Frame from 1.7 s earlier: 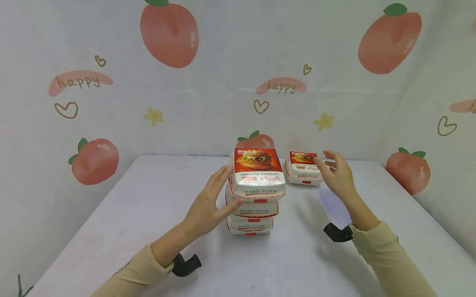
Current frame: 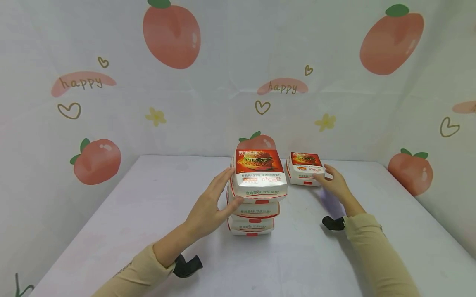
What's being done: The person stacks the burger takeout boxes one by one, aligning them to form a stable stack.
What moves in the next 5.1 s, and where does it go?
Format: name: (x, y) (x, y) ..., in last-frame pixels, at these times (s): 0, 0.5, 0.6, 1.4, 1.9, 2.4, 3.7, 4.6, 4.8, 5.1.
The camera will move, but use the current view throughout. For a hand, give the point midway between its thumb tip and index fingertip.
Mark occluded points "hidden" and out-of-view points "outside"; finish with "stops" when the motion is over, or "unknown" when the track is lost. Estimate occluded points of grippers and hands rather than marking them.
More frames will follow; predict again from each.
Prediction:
red and white burger takeout box: (306, 168) (305, 169) (305, 169) (306, 167) (307, 164) (308, 160) (311, 148) (311, 139) stops
right hand: (319, 169) (318, 170) (318, 170) (319, 170) (319, 166) (321, 162) (326, 150) (327, 141) stops

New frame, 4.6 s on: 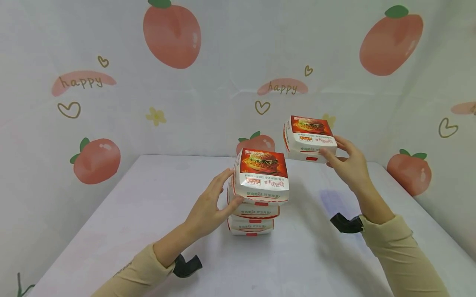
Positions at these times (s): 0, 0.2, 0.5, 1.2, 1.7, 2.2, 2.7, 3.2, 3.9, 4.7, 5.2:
red and white burger takeout box: (310, 139) (308, 139) (309, 137) (308, 133) (304, 131) (290, 139) (279, 143) (271, 147) (268, 149) stops
right hand: (326, 141) (324, 142) (326, 140) (326, 135) (323, 133) (310, 140) (299, 145) (292, 149) (288, 151) stops

